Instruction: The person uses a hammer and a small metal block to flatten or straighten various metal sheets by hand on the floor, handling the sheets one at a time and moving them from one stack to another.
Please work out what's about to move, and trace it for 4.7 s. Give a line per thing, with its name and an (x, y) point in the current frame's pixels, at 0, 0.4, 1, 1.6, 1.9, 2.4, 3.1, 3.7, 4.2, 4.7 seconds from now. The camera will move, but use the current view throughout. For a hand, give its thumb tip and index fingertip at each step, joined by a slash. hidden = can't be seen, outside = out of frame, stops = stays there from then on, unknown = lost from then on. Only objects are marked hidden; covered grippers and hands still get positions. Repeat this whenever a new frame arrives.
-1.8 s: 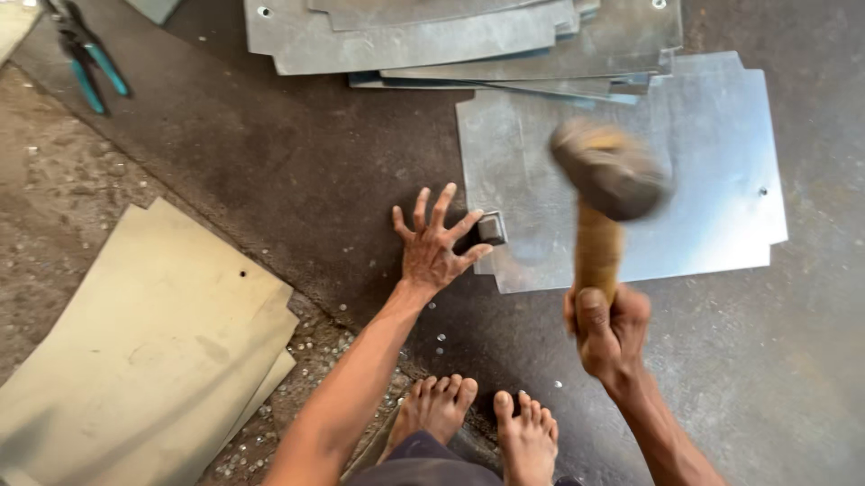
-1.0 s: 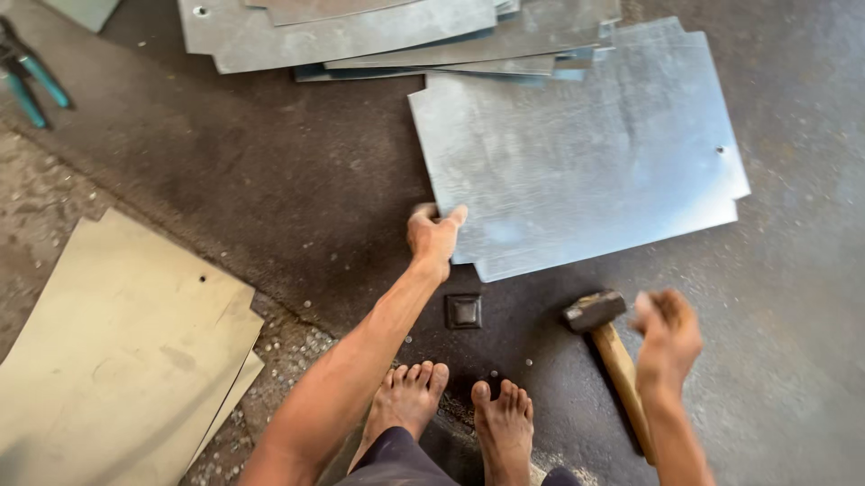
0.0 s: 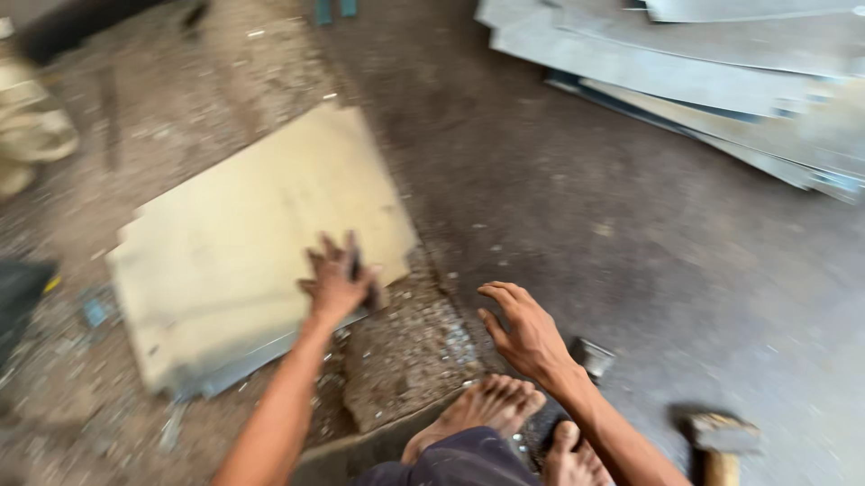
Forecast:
wooden-handled hammer: (722, 452) (722, 452) (722, 452) (722, 452) (722, 452) (731, 472) outside (836, 391) (808, 426) outside
small square metal block: (592, 358) (570, 350) (551, 361) (551, 361) (551, 361) (564, 370) (671, 319) (719, 321) (703, 317) (684, 297)
notched metal sheet: (259, 246) (249, 206) stops
notched metal sheet with white stain: hidden hidden (682, 30) (699, 16) (705, 104) (642, 208) (642, 208) (642, 208) (642, 208) (727, 255)
left hand: (378, 273)/(351, 235) (578, 59)/(561, 57) (668, 11)/(649, 17) (680, 31)/(670, 38) (578, 171)/(571, 174) (587, 395)/(624, 355) (700, 351)/(724, 314) (738, 350)/(754, 310) (712, 339)/(729, 298) (690, 327)/(693, 285)
right hand: (489, 313)/(491, 288) (565, 338)/(580, 313) (705, 355)/(717, 344) (690, 340)/(695, 326) (780, 318)/(793, 304) (717, 397)/(757, 381) outside (806, 420)/(771, 434) (768, 444)/(733, 472) outside

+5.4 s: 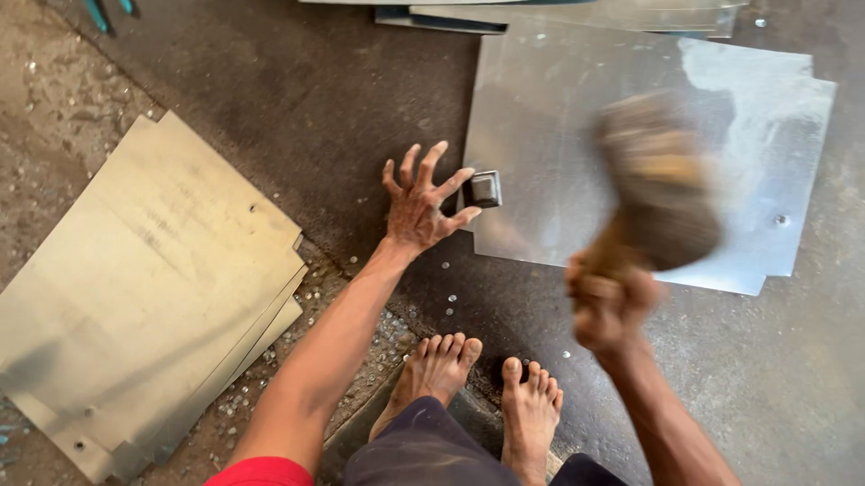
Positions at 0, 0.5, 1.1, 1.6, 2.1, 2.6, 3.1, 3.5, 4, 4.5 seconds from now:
wooden-handled hammer: (635, 223) (532, 203) (639, 366) (639, 366) (639, 366) (639, 366) (639, 366) (639, 366) (665, 400) (744, 238)
small square metal block: (482, 189) (482, 189) (501, 279) (500, 277) (500, 274) (499, 271) (525, 277) (537, 295) (637, 207) (654, 190)
notched metal sheet with white stain: (646, 155) (646, 155) (636, 147) (269, 209) (120, 304) (177, 254) stops
notched metal sheet with dent: hidden hidden hidden hidden hidden outside (500, 37) (514, 122) stops
left hand: (478, 214)/(465, 176) (476, 213)/(465, 176) (490, 143)/(469, 137) (102, 275)/(96, 275) (284, 211)/(259, 194) outside (363, 106)/(359, 75) (535, 322)/(557, 273) (622, 229)/(640, 187) (640, 210)/(651, 169)
right hand: (594, 277)/(574, 285) (535, 248)/(535, 276) (665, 311)/(685, 299) (436, 252)/(437, 223) (434, 268)/(435, 229) (501, 300)/(509, 271) (625, 166)/(648, 127) (628, 262)/(652, 228) (655, 427)/(681, 423) (713, 263)/(687, 285)

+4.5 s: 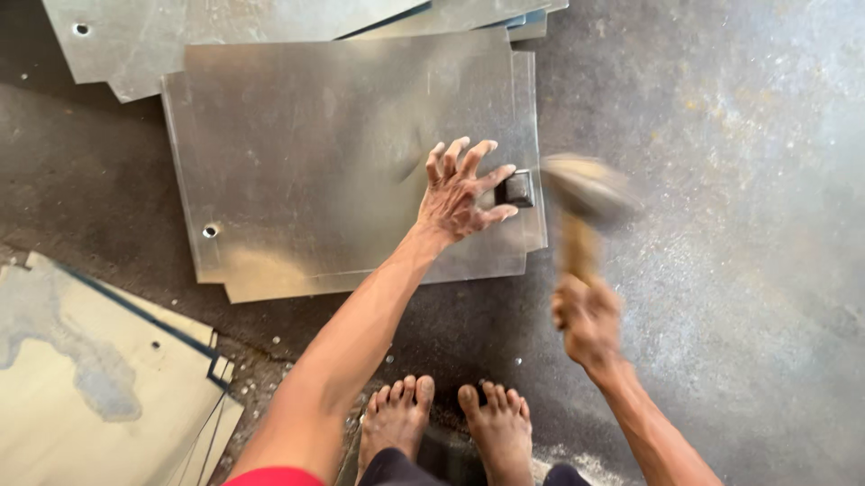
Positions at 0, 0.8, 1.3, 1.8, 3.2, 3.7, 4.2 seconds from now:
wooden-handled hammer: (581, 236) (601, 387) (586, 360) (437, 250) (489, 384) stops
small square metal block: (516, 189) (312, 202) (503, 218) (376, 214) (385, 331) stops
notched metal sheet with dent: (354, 165) (344, 169) (532, 182) (486, 182) (171, 293) outside (68, 405)
left hand: (509, 212)/(507, 170) (326, 221)/(300, 188) (498, 233)/(485, 191) (379, 241)/(356, 203) (71, 300)/(95, 313) (162, 377)/(112, 356) (23, 50)/(32, 67)
right hand: (569, 261)/(559, 284) (595, 418)/(584, 441) (582, 392)/(574, 415) (433, 292)/(436, 304) (386, 284)/(395, 249) (248, 411)/(231, 377) (358, 342)/(362, 313)

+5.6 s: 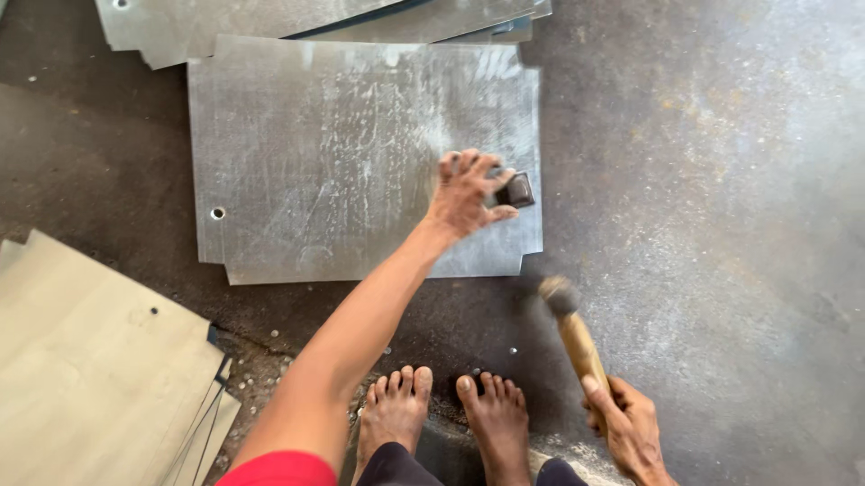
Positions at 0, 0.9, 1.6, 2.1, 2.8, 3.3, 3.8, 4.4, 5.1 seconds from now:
wooden-handled hammer: (578, 346) (559, 228) (610, 382) (679, 242) (491, 239) (559, 340) (568, 300) stops
small square metal block: (515, 190) (512, 194) (502, 188) (418, 227) (415, 225) (419, 315) stops
notched metal sheet with streaks: (365, 159) (365, 159) (521, 146) (530, 185) (530, 185) (509, 181) (134, 329) outside (125, 350)
notched metal sheet: hidden hidden hidden hidden hidden hidden (230, 51) (230, 51) (301, 118)
left hand: (512, 228)/(506, 181) (512, 214)/(505, 174) (510, 196)/(489, 164) (414, 250)/(394, 215) (411, 248)/(393, 216) (374, 207)/(355, 200) (37, 404)/(65, 417) (170, 402)/(134, 384) unknown
right hand: (589, 385)/(584, 390) (551, 258)/(551, 292) (599, 405)/(585, 430) (638, 330)/(608, 322) (467, 284)/(474, 302) (569, 356)/(583, 343) (342, 300)/(341, 266) (310, 366)/(297, 332) (423, 245)/(423, 225)

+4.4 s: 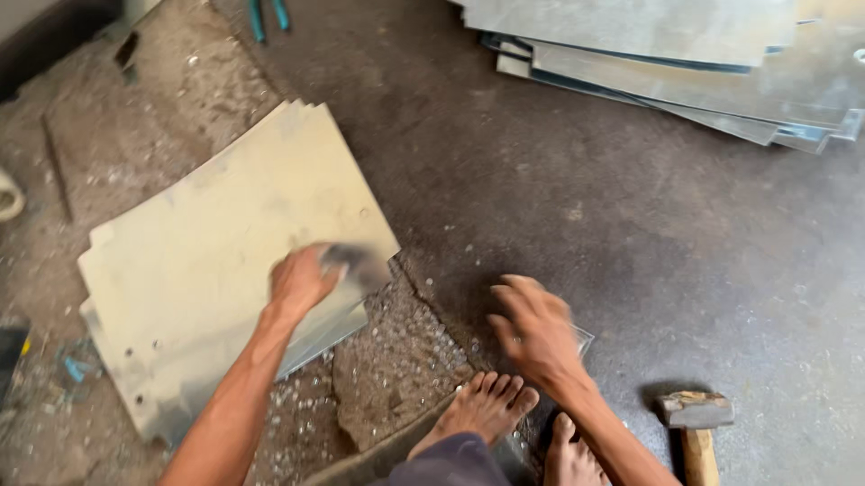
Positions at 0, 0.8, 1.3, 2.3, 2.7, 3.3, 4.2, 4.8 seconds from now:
wooden-handled hammer: (696, 439) (696, 439) (696, 439) outside outside outside (836, 382) (669, 331)
small square metal block: (581, 342) (581, 342) (581, 342) (761, 315) (748, 313) (612, 215) (627, 257) (634, 257)
notched metal sheet with streaks: (236, 263) (271, 220) stops
notched metal sheet: (629, 27) (651, 126) (667, 192) (676, 199) (676, 199) (683, 211) (838, 310) (838, 310)
right hand: (498, 325)/(505, 289) (690, 310)/(703, 294) (703, 323)/(740, 297) outside/(811, 465) (859, 462)/(804, 457) outside (755, 396)/(725, 395) (662, 373)/(652, 396)

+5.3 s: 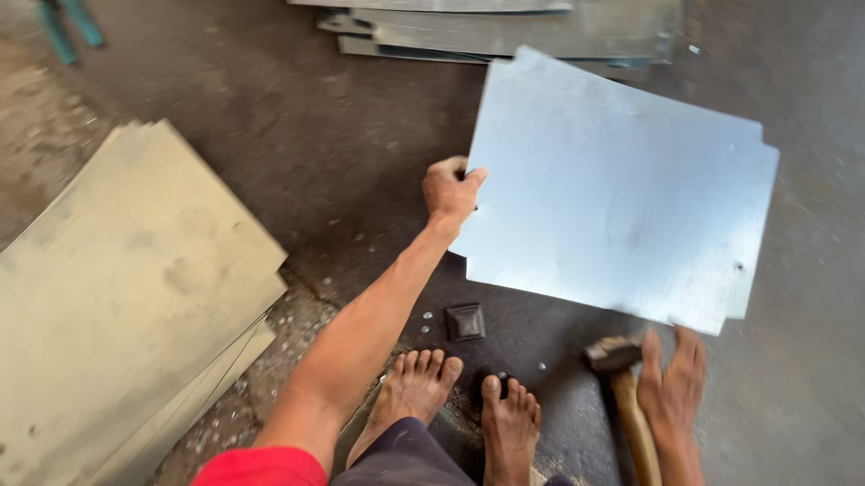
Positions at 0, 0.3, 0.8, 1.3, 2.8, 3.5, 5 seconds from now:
wooden-handled hammer: (629, 402) (629, 402) (629, 402) (629, 402) (645, 409) (777, 246) (656, 360)
small square metal block: (465, 323) (465, 323) (465, 323) (465, 323) (500, 295) (638, 189) (517, 214)
notched metal sheet: (615, 192) (380, 185) (92, 332) (161, 235) stops
notched metal sheet with speckles: hidden hidden outside outside (478, 133) stops
left hand: (482, 168)/(469, 165) (221, 216)/(226, 224) (256, 283)/(226, 257) outside (500, 308)/(510, 275) (625, 215)/(632, 174) (524, 238)/(517, 200)
right hand: (646, 336)/(672, 324) (488, 254)/(503, 223) (379, 305)/(377, 270) (491, 269)/(494, 242) (627, 435)/(679, 434) (702, 287)/(679, 304) (646, 400)/(624, 422)

